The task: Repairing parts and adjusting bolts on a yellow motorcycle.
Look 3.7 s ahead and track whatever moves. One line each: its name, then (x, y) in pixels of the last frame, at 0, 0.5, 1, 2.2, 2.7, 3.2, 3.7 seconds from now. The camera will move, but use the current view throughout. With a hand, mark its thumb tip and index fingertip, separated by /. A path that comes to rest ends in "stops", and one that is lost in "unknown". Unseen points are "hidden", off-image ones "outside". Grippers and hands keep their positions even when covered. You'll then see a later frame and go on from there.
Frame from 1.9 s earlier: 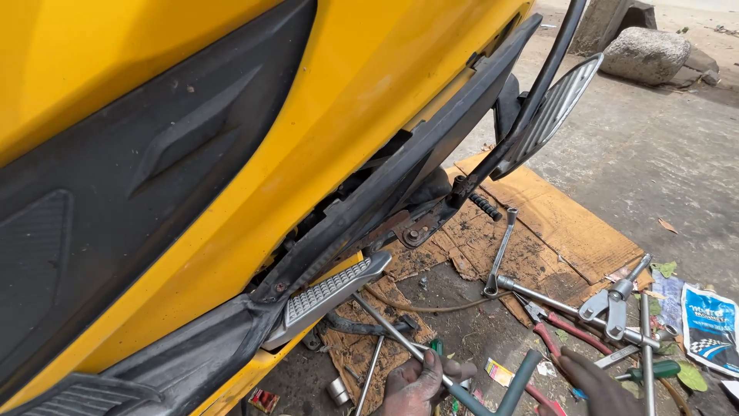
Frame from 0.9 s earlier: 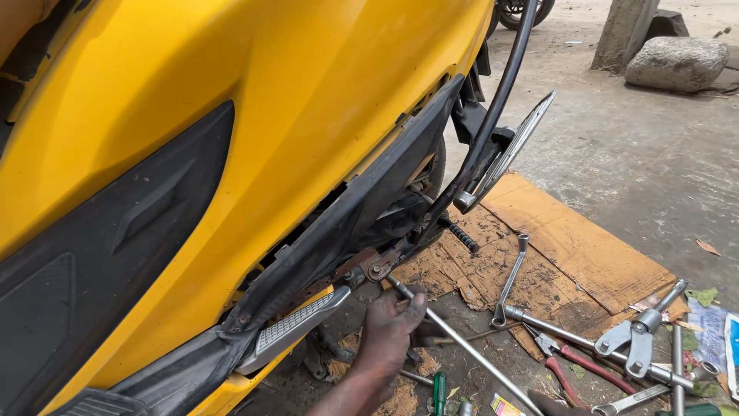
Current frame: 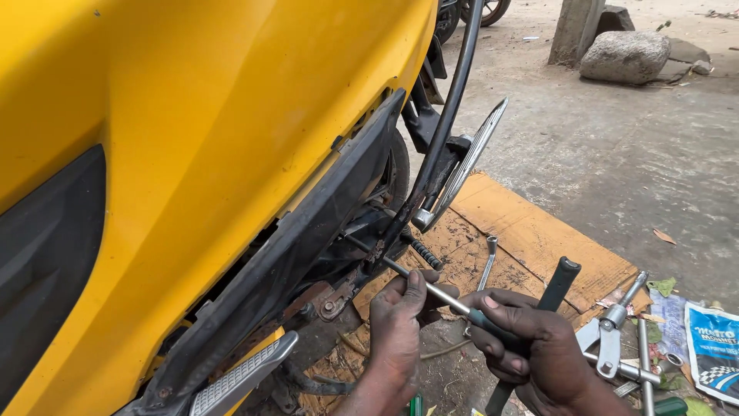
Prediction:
T-handle socket wrench with dark green grip: (453, 304) (414, 333) (475, 339) (481, 240) (490, 266) (494, 286) (498, 277)
left hand: (418, 273)/(439, 279) (388, 312)/(411, 316) (419, 298)/(425, 295) (588, 267)/(576, 255) (629, 299)/(612, 289) (447, 235)/(446, 237) (439, 241)/(437, 237)
right hand: (496, 298)/(480, 308) (468, 375)/(444, 337) (549, 405)/(526, 352) unknown

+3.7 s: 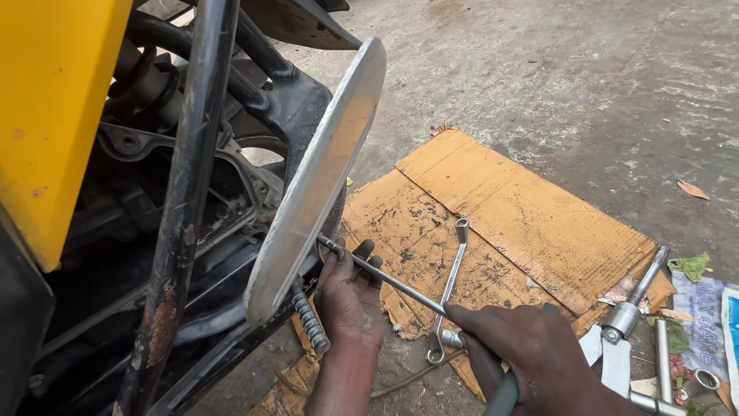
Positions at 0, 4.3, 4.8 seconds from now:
large stained orange cardboard sheet: (479, 237) (435, 232) (396, 168)
right hand: (471, 346)/(452, 310) (535, 269)/(540, 280) (481, 94)/(479, 104)

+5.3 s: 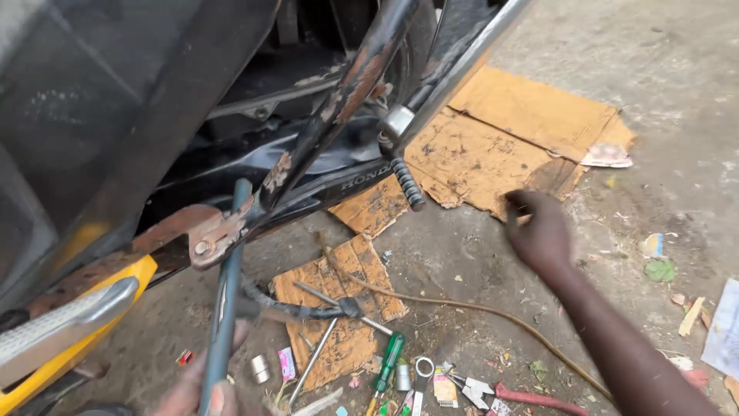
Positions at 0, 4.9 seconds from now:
right hand: (508, 211)/(507, 201) outside/(488, 390)

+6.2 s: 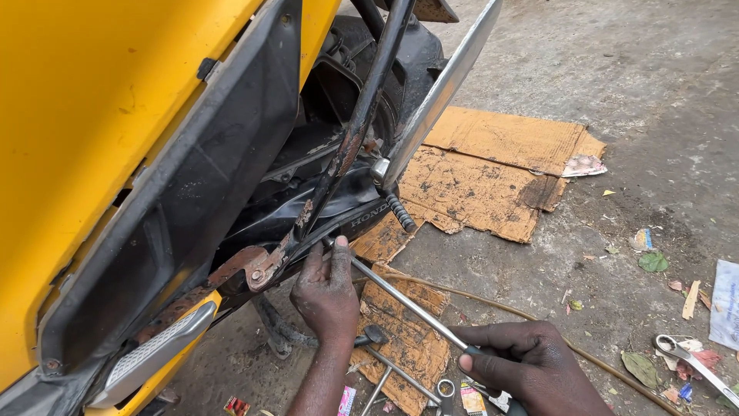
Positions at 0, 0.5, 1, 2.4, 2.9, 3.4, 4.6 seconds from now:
T-handle socket wrench with dark green grip: (421, 313) (398, 332) (407, 325) (423, 345) (386, 332) (378, 344) (375, 345)
left hand: (346, 245)/(336, 244) (333, 252)/(315, 242) (338, 250)/(320, 241) (402, 312)/(424, 328) (393, 321)/(416, 346) (358, 312)/(388, 333) (347, 309)/(377, 325)
right hand: (458, 359)/(452, 341) (430, 387)/(427, 356) (438, 376)/(435, 344) (547, 366)/(567, 349) (515, 405)/(518, 391) (533, 406)/(566, 392) (554, 403)/(561, 411)

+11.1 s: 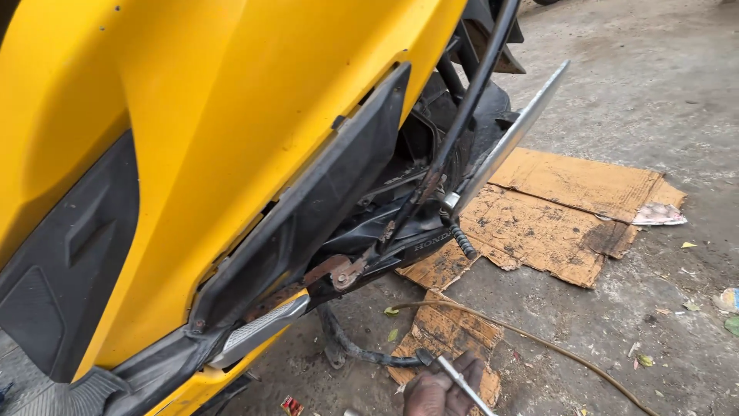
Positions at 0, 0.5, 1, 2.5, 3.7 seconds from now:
T-handle socket wrench with dark green grip: (476, 399) (523, 391) (562, 384) (557, 319) (540, 333)
left hand: (446, 367)/(456, 361) (525, 319)/(524, 327) (514, 291)/(512, 297) (455, 252)/(459, 248) (452, 255)/(458, 252)

